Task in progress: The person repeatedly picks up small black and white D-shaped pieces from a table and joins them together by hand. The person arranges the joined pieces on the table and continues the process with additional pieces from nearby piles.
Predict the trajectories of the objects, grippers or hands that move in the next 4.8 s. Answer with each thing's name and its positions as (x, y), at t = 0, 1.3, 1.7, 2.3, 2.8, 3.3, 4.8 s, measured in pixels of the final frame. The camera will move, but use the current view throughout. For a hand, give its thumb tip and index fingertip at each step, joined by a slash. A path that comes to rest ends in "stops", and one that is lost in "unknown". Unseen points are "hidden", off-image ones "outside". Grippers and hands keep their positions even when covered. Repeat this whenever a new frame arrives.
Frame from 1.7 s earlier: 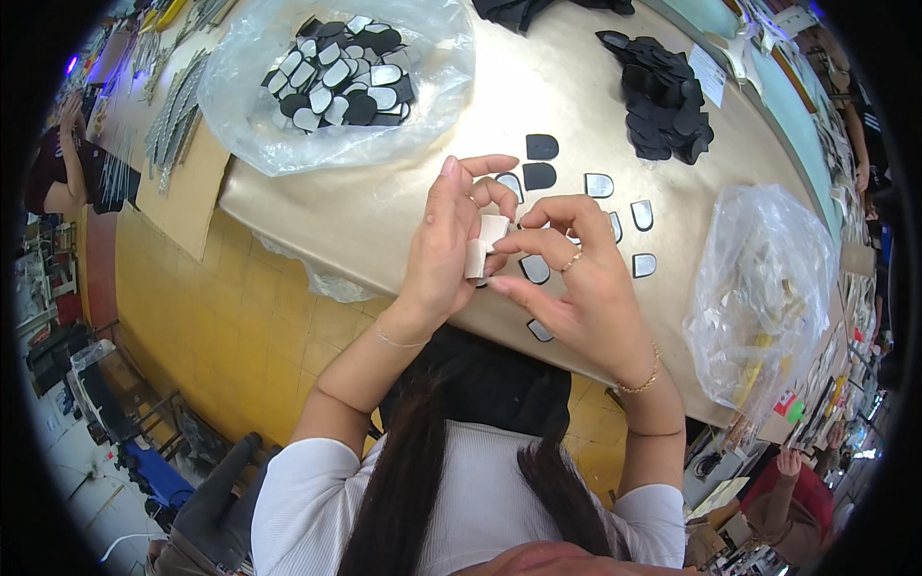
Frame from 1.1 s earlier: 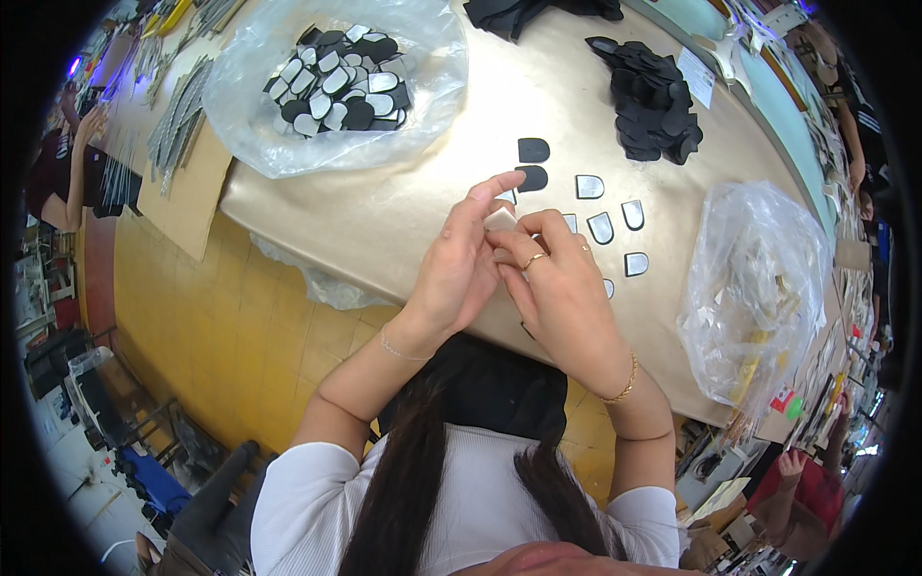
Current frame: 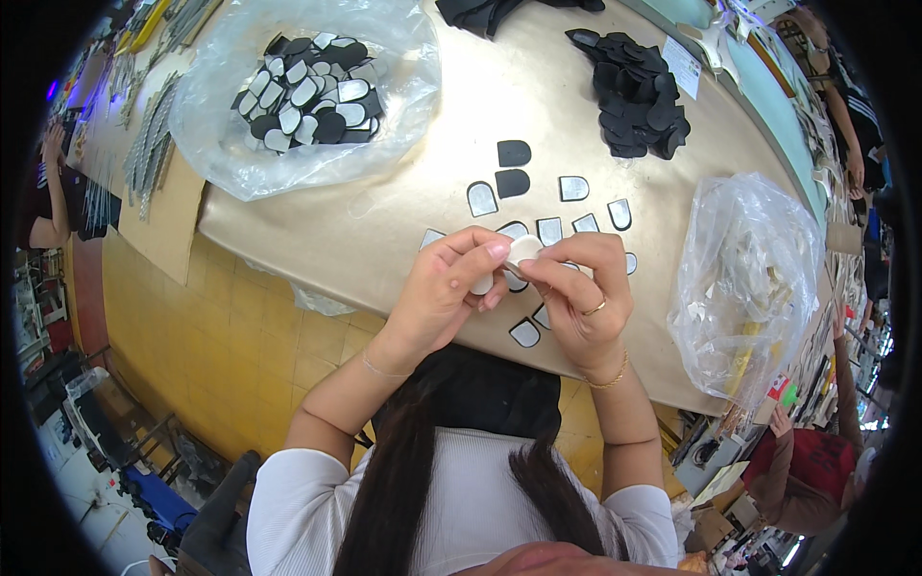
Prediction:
stack of white D-shaped pieces: (481, 284) (515, 236) (496, 239) (460, 245) hidden hidden (457, 166)
white D-shaped piece: (524, 252) (509, 184) stops
white D-shaped piece: hidden hidden hidden (511, 211) (525, 228) (523, 150) (522, 149)
left hand: (499, 243)/(511, 246) (501, 248)/(499, 236) (501, 242)/(494, 232) (509, 227)/(506, 211) (503, 231)/(510, 229) (505, 217)/(500, 208) (487, 161)/(493, 164)
right hand: (535, 273)/(529, 256) (515, 178)/(525, 178) (531, 176)/(551, 171) (528, 226)/(523, 194) (532, 242)/(537, 230) (532, 141)/(536, 140) (561, 146)/(576, 119)

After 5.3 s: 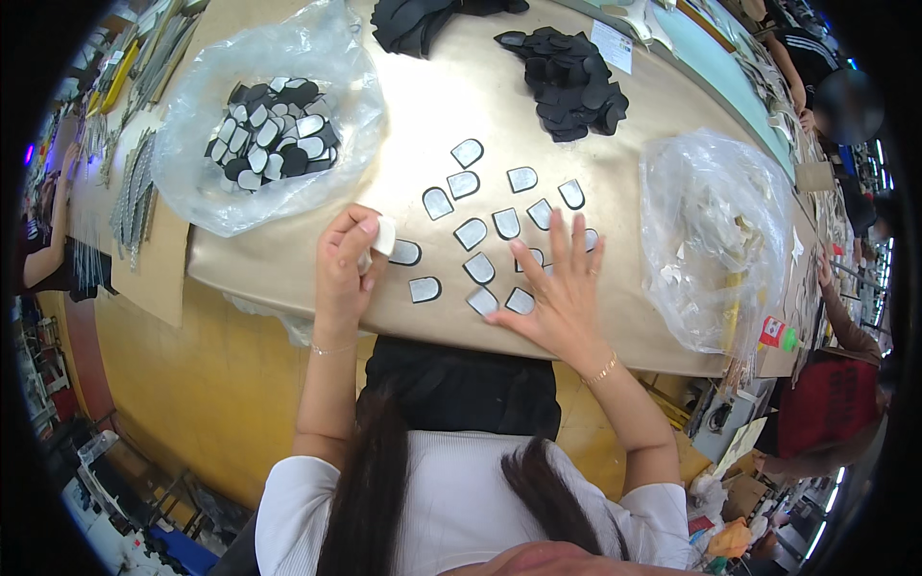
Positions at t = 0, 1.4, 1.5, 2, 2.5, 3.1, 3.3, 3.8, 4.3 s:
stack of white D-shaped pieces: (383, 235) (348, 220) (364, 222) (320, 240) (384, 295) (406, 327) (404, 317) (392, 244) (402, 238)
black and white D-shaped piece: (483, 301) (447, 277) hidden hidden hidden hidden hidden hidden hidden
black and white D-shaped piece: (405, 252) (369, 221) hidden hidden hidden hidden hidden hidden hidden
bunch of black D-shaped pieces: hidden hidden hidden hidden hidden hidden hidden (577, 109) (546, 166)
left hand: (368, 218)/(376, 230) (336, 210)/(343, 214) (348, 206)/(357, 210) (312, 221)/(327, 238) (375, 283)/(389, 291) (408, 325)/(409, 324) (407, 315)/(409, 314) (387, 224)/(383, 237) (403, 222)/(416, 213)
right hand: (487, 315)/(509, 236) (442, 303)/(421, 211) (423, 286)/(406, 197) (428, 243)/(430, 219) (275, 103)/(301, 77) (460, 203)/(460, 177) (415, 185)/(415, 156) (582, 69)/(604, 56) (507, 188)/(519, 146)

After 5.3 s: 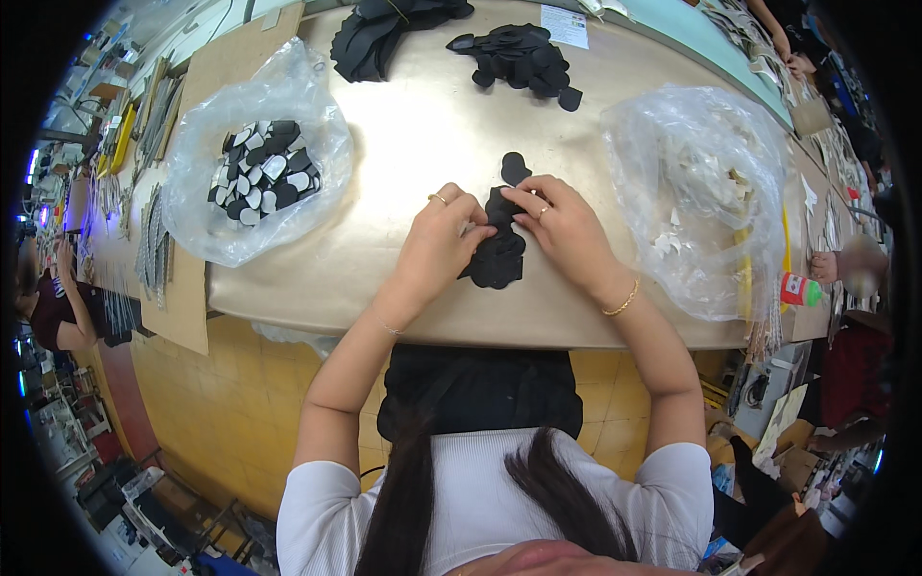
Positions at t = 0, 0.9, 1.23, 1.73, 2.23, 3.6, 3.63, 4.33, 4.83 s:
black D-shaped piece: hidden (524, 189) (438, 170) stops
black D-shaped piece: hidden hidden hidden (507, 282) (507, 300) (468, 203) (469, 203) (467, 194) (467, 194)
black D-shaped piece: hidden hidden hidden (469, 269) (459, 286) (407, 270) stops
black D-shaped piece: hidden hidden hidden hidden hidden hidden hidden (459, 257) (392, 225)
bunch of black D-shaped pieces: (500, 238) (480, 231) stops
left hand: (489, 231)/(479, 218) (428, 226)/(428, 219) (401, 221)/(414, 210) (480, 281)/(465, 260) (452, 289)/(456, 259) (412, 275)/(404, 261) (414, 275)/(404, 262) (461, 263)/(458, 245) (391, 226)/(383, 211)
right hand: (519, 222)/(508, 191) (513, 194)/(514, 184) (437, 174)/(424, 159) (514, 284)/(523, 266) (522, 308)/(525, 301) (471, 192)/(470, 182) (470, 189)/(469, 179) (483, 286)/(477, 278) (475, 256)/(469, 246)

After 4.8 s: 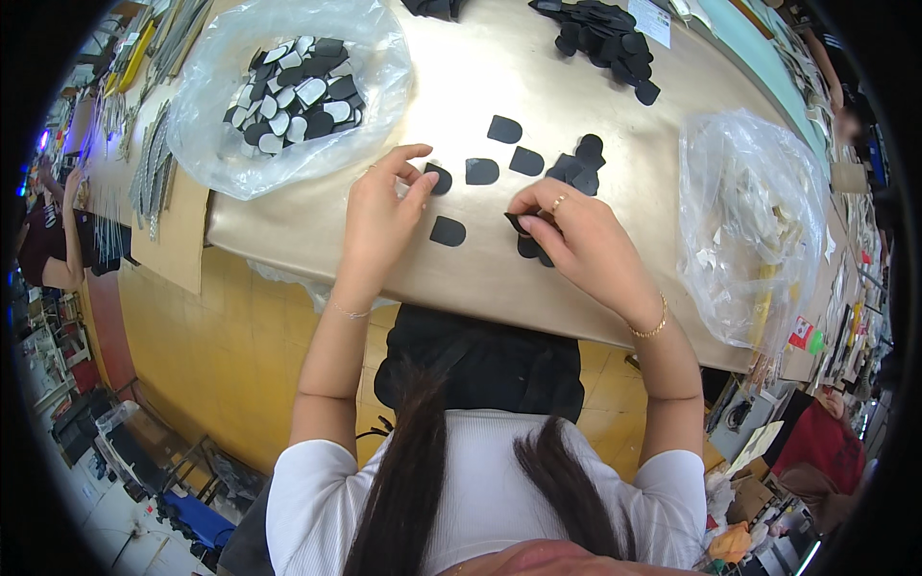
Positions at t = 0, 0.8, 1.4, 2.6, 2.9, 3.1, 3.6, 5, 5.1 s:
stack of white D-shaped pieces: hidden hidden (437, 258) (432, 225) hidden hidden hidden hidden hidden
black D-shaped piece: hidden (488, 236) (479, 248) (476, 268) stops
black D-shaped piece: (517, 223) (511, 223) (501, 230) (492, 206) stops
black D-shaped piece: hidden hidden hidden (546, 207) (544, 219) (525, 206) (448, 122) stops
black D-shaped piece: hidden hidden hidden hidden hidden hidden (595, 160) (643, 165) (639, 160)
left hand: (433, 179)/(425, 161) (488, 242)/(478, 225) (476, 250)/(466, 229) (490, 222)/(478, 200) (528, 227)/(522, 204) (501, 207)/(492, 197) (541, 171)/(538, 144) (533, 86)/(526, 75) (558, 97)/(541, 96)
right hand: (526, 230)/(521, 219) (546, 230)/(534, 196) (513, 227)/(514, 207) (541, 216)/(525, 104) (542, 226)/(531, 99) (543, 193)/(546, 99) (592, 162)/(588, 143) (649, 171)/(648, 159) (639, 173)/(643, 158)

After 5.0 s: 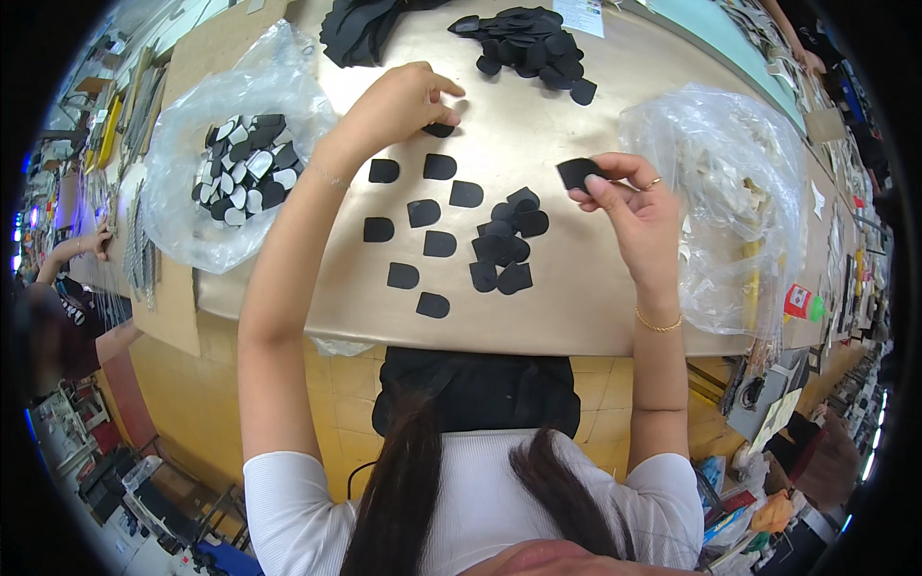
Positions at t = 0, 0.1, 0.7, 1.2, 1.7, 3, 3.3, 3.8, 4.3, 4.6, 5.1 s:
stack of white D-shaped pieces: hidden hidden (420, 240) (327, 266) hidden hidden (493, 241) (334, 242) hidden hidden hidden
black D-shaped piece: (579, 174) (572, 170) (559, 208) (478, 140) stops
black D-shaped piece: hidden hidden (480, 202) (352, 227) (370, 200) stops
black D-shaped piece: hidden hidden hidden hidden hidden (536, 205) (545, 207) (366, 184) (367, 268) stops
black D-shaped piece: hidden hidden hidden hidden hidden (558, 233) (550, 221) (521, 183) (505, 163) stops
black D-shaped piece: hidden hidden hidden hidden hidden hidden hidden hidden hidden (500, 228) (547, 159)
left hand: (464, 113)/(459, 103) (486, 121)/(473, 122) (477, 216)/(466, 222) (358, 235)/(348, 210) (378, 216)/(363, 190) (539, 221)/(525, 221) (536, 203)/(533, 218) (348, 186)/(354, 189) (351, 252)/(346, 245) (455, 268)/(445, 244) (485, 271)/(482, 257)
right hand: (591, 176)/(590, 163) (580, 182)/(583, 164) (556, 211)/(560, 197) (494, 162)/(495, 143) (559, 209)/(554, 188) (569, 237)/(552, 217) (564, 236)/(560, 213) (537, 204)/(524, 187) (525, 200)/(524, 185) (504, 231)/(500, 209) (557, 173)/(556, 159)

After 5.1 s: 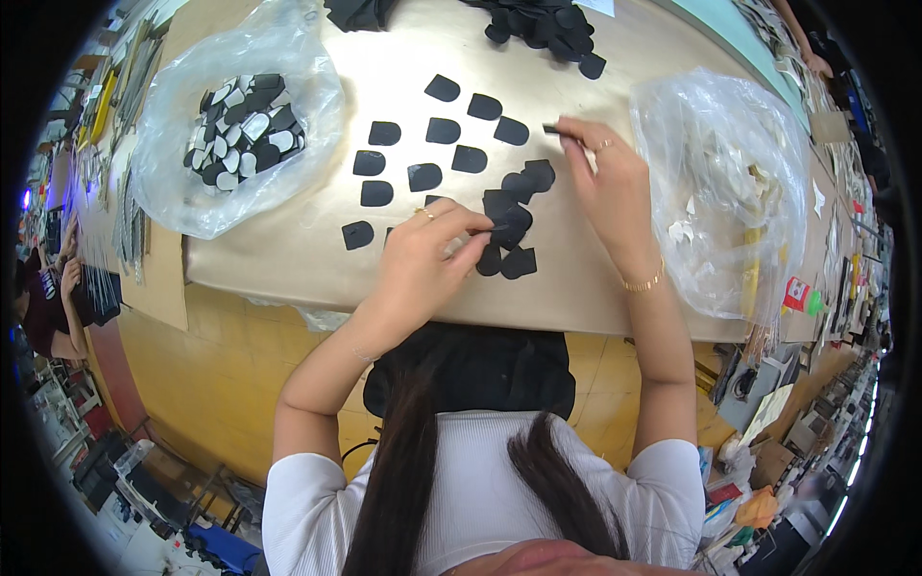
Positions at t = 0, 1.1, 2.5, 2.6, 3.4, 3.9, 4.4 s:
stack of white D-shaped pieces: hidden hidden (464, 264) (467, 269) (490, 311) (481, 313) hidden
black D-shaped piece: (519, 262) (549, 257) (594, 184) stops
black D-shaped piece: hidden hidden (522, 230) (522, 230) (551, 278) (544, 286) (590, 231)
black D-shaped piece: hidden (492, 254) (507, 258) (509, 263) (538, 269) (533, 273) (565, 265)
left hand: (486, 240)/(484, 225) (486, 254)/(481, 239) (502, 252)/(505, 235) (505, 258)/(510, 241) (532, 273)/(532, 268) (519, 274)/(521, 281) (566, 274)/(553, 252)
right hand: (563, 144)/(563, 130) (544, 261)/(550, 243) (567, 208)/(555, 176) (541, 243)/(528, 214) (549, 286)/(548, 260) (549, 297)/(558, 289) (599, 234)/(591, 219)

